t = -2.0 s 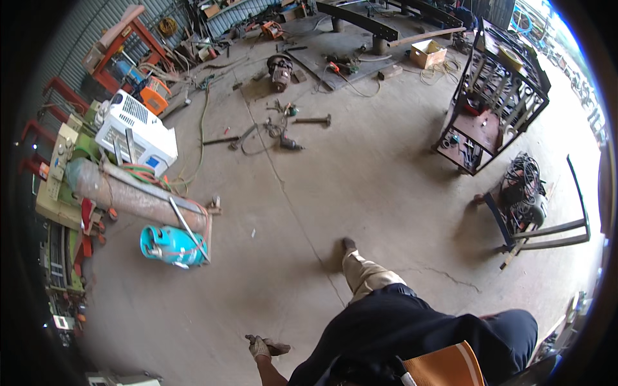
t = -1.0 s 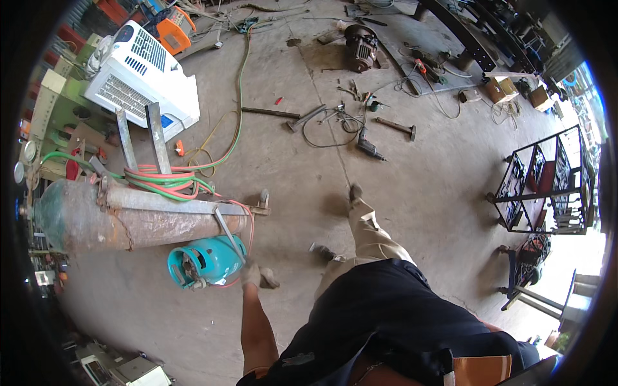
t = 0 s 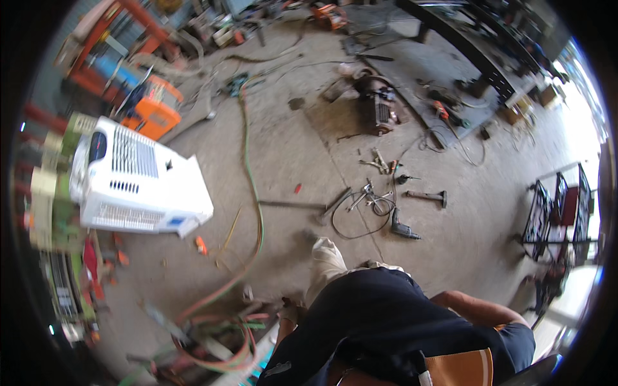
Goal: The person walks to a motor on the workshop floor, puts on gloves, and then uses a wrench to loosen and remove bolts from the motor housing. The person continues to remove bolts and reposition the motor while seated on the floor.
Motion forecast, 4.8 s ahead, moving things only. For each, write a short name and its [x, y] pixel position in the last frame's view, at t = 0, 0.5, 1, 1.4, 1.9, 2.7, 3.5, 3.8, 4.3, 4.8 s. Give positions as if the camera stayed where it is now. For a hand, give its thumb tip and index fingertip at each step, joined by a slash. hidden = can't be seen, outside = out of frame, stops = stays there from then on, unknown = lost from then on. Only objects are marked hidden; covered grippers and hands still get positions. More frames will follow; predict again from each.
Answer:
left hand: [292, 301]/[292, 305] [237, 203]/[238, 207] [250, 191]/[249, 194] [251, 174]/[249, 180] [210, 125]/[214, 132] [227, 83]/[223, 87] [238, 47]/[241, 56] [254, 15]/[263, 22] [257, 19]/[263, 31] [246, 44]/[250, 44]
right hand: [417, 314]/[415, 313] [374, 241]/[373, 245] [362, 147]/[361, 151] [347, 60]/[346, 63] [313, 138]/[316, 142] [298, 121]/[298, 126] [265, 97]/[265, 104] [262, 36]/[262, 41] [250, 33]/[255, 37] [259, 40]/[263, 43]

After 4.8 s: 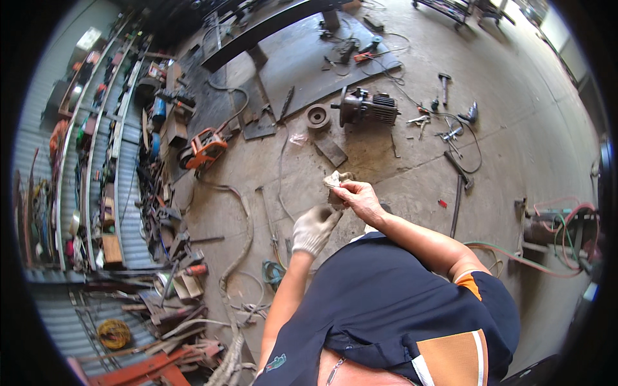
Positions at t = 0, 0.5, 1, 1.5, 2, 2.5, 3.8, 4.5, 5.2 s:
left hand: [337, 214]/[326, 213] [336, 211]/[328, 214] [341, 218]/[333, 219] [354, 217]/[346, 215] [352, 217]/[342, 217] [355, 221]/[344, 219] [350, 221]/[340, 220] [358, 211]/[349, 211] [326, 201]/[321, 204]
right hand: [334, 191]/[333, 190] [335, 198]/[327, 194] [344, 184]/[335, 188] [352, 176]/[343, 174] [343, 163]/[337, 155] [335, 166]/[324, 163] [339, 162]/[326, 166] [351, 151]/[327, 170] [304, 216]/[301, 188]

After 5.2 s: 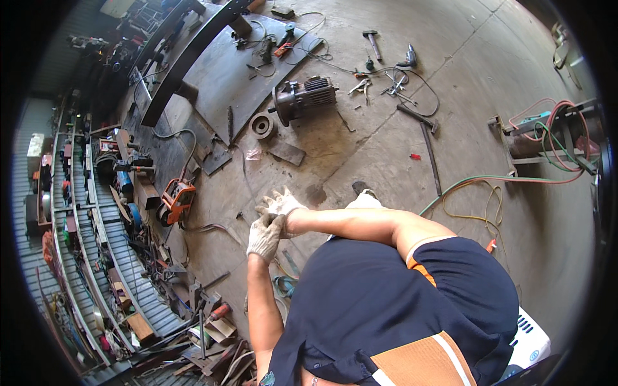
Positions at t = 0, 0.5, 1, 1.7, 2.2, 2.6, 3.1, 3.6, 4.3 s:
left hand: [282, 217]/[281, 220] [288, 221]/[281, 223] [274, 223]/[264, 222] [275, 240]/[267, 235] [287, 224]/[282, 220] [282, 225]/[276, 220] [197, 291]/[190, 273] outside [260, 296]/[260, 285]
right hand: [273, 236]/[260, 210] [276, 229]/[279, 223] [287, 250]/[272, 232] [281, 248]/[273, 247] [290, 241]/[283, 237] [269, 214]/[266, 190] [284, 129]/[281, 132] [222, 219]/[208, 206] [249, 235]/[249, 232]

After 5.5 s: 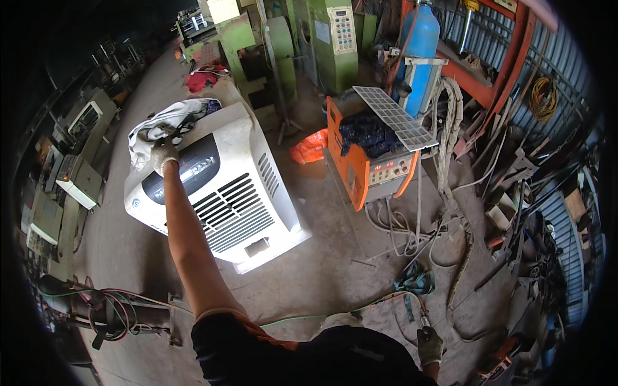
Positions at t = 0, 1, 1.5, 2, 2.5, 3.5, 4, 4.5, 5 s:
left hand: [167, 135]/[161, 138] [430, 301]/[432, 293] outside outside outside outside outside outside outside
right hand: [419, 332]/[425, 328] outside outside outside outside outside outside outside outside

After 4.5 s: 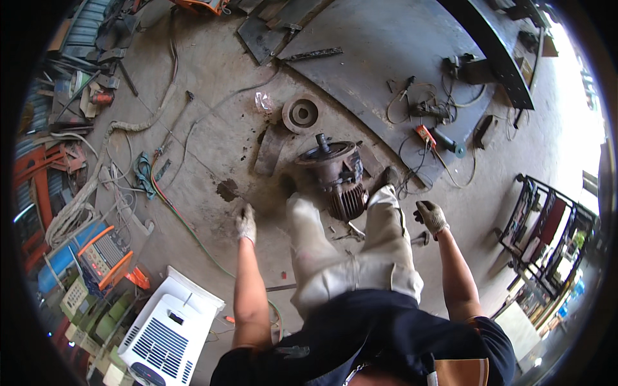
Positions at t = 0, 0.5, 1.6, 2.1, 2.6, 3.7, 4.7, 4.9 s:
round metal pulley: [302, 114] [302, 114] [304, 124] stops
left hand: [246, 204]/[249, 204] [287, 142]/[279, 139] [293, 109]/[285, 107] [289, 117]/[281, 120] [296, 202]/[303, 199] [317, 213]/[324, 212] [325, 211]/[333, 209] [330, 209]/[339, 207]
right hand: [419, 201]/[417, 204] [389, 176]/[381, 179] [377, 166]/[372, 169] [379, 169]/[373, 171] [368, 193]/[361, 199] [364, 194]/[359, 196] [373, 183]/[365, 187] [374, 179]/[368, 183]

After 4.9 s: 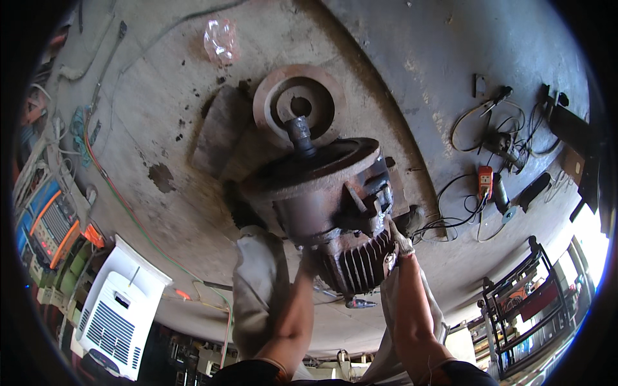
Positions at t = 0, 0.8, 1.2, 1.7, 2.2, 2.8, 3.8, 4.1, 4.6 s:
rusty electric gear motor: [328, 210] [336, 199] [345, 201] [307, 175] [292, 101] [278, 113] [266, 105] [270, 86] [285, 100]
left hand: [307, 235]/[321, 232] [321, 239]/[331, 235] [331, 237]/[338, 231] [284, 237]/[327, 238] [241, 138]/[232, 136] [189, 170]/[207, 164] [184, 142]/[178, 134] [165, 157]/[159, 113] [289, 77]/[273, 25]
right hand: [388, 219]/[375, 217] [407, 224]/[390, 222] [410, 219]/[391, 219] [440, 194]/[381, 212] [425, 16]/[428, 57] [371, 4]/[373, 43] [500, 75]/[424, 58] [325, 280]/[333, 273] [298, 277]/[289, 270]

